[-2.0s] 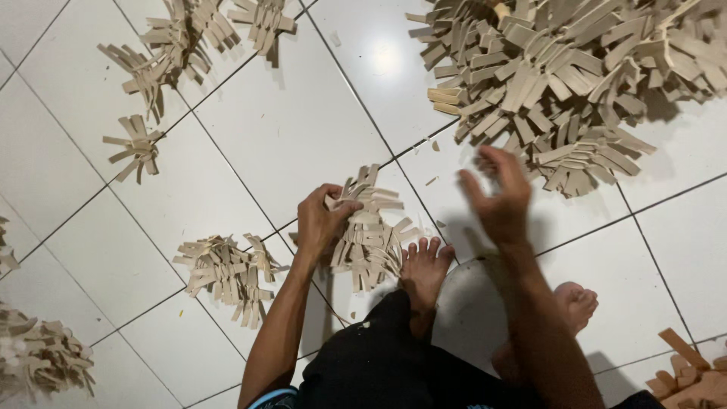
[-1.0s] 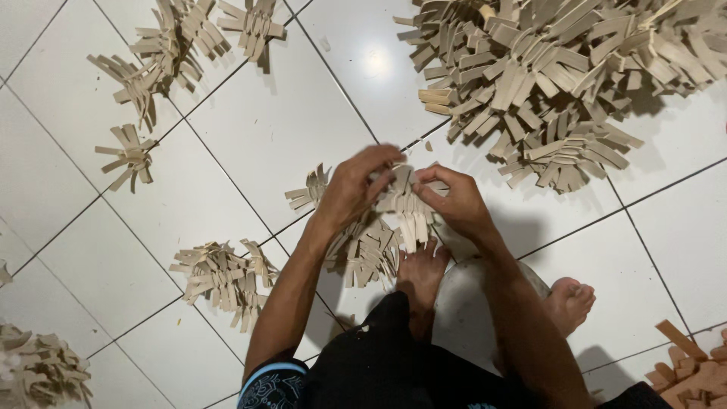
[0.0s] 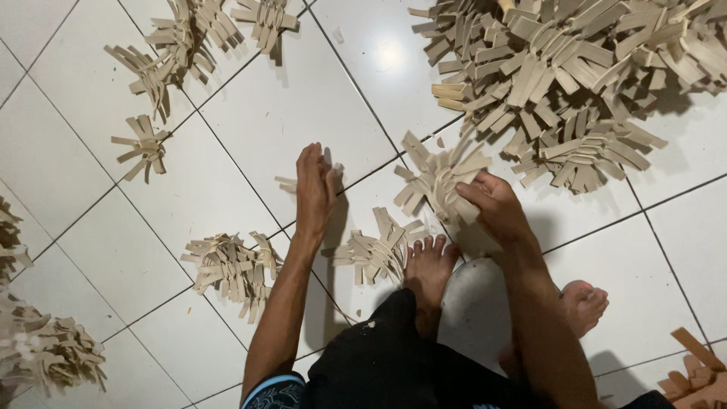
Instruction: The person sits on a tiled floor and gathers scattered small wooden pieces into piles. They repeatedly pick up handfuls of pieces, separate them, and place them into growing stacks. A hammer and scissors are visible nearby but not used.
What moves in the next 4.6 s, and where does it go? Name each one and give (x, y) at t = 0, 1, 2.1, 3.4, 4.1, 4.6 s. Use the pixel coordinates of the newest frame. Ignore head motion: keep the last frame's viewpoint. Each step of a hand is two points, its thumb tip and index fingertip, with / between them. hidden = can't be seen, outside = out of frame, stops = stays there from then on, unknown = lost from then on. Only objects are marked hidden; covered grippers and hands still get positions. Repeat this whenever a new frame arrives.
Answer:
bunch of beige fringed pieces: (441, 182) (485, 180) (439, 187) hidden hidden hidden
small beige fringed piece: (304, 184) (310, 180) (310, 180) (409, 180) (408, 156) hidden
loose cluster of beige fringed pieces: (195, 34) (195, 34) (195, 34) (195, 34) (313, 117) (350, 142)
small beige fringed piece: (268, 19) (268, 19) (268, 19) (268, 19) (268, 19) (367, 61)
left hand: (337, 171)/(323, 147) (365, 176)/(365, 162) (403, 194)/(390, 161) (277, 25)/outside (371, 152)/(341, 117) (333, 143)/(301, 134)
right hand: (457, 189)/(458, 195) (499, 186)/(490, 175) (459, 192)/(459, 181) (422, 187)/(428, 177) (425, 161)/(430, 149) (377, 66)/(390, 64)

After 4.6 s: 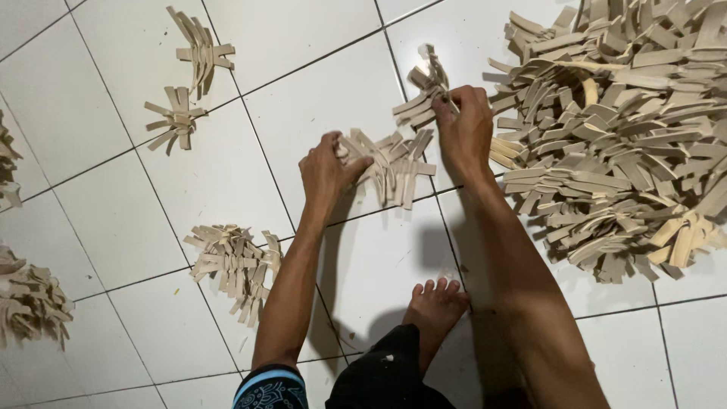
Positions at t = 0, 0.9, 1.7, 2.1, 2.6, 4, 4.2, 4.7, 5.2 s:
large heap of beige fringed pieces: (619, 142) (619, 142) (619, 142) (619, 142) (619, 142) (619, 142) (619, 142) (644, 103) outside
loose cluster of beige fringed pieces: (384, 162) (414, 212) hidden hidden hidden hidden hidden hidden hidden
dense bunch of beige fringed pieces: (233, 267) (233, 267) (249, 240) (376, 212) (373, 207) (422, 212) (574, 201) hidden hidden
left hand: (369, 161)/(338, 144) (391, 203)/(392, 193) (250, 238)/(213, 241) (375, 222)/(324, 186) (335, 211)/(293, 182) (409, 206)/(406, 199) (524, 172)/(521, 150) (575, 241)/(654, 216) (538, 96)/outside
right hand: (436, 101)/(448, 101) (437, 227)/(448, 217) (639, 231)/(646, 232) (412, 236)/(444, 190) (453, 212)/(452, 204) (453, 212)/(458, 210) (622, 201)/(634, 201) (709, 184)/outside outside

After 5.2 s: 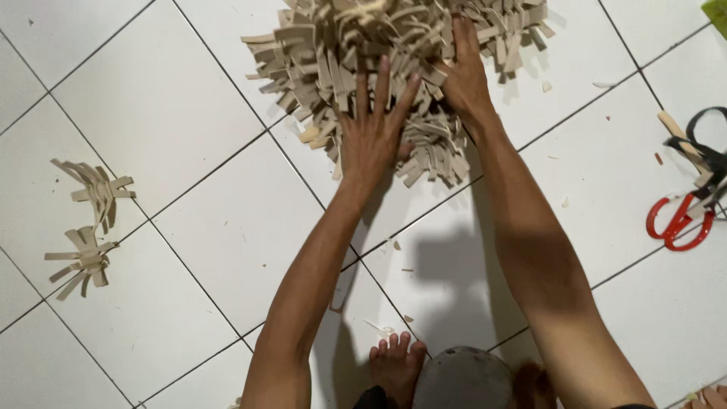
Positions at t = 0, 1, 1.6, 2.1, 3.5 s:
large heap of beige fringed pieces: (386, 62) (364, 49) stops
star-shaped beige fringed piece: (84, 260) (84, 260) (84, 260) (66, 256) hidden
left hand: (417, 147)/(416, 75) (280, 390)/(254, 398) (197, 188)/(134, 174) (119, 210)/(90, 198) (407, 138)/(409, 124)
right hand: (420, 45)/outside (449, 199)/(469, 164) (448, 220)/(469, 188) (453, 224)/(476, 193) (447, 223)/(470, 193)

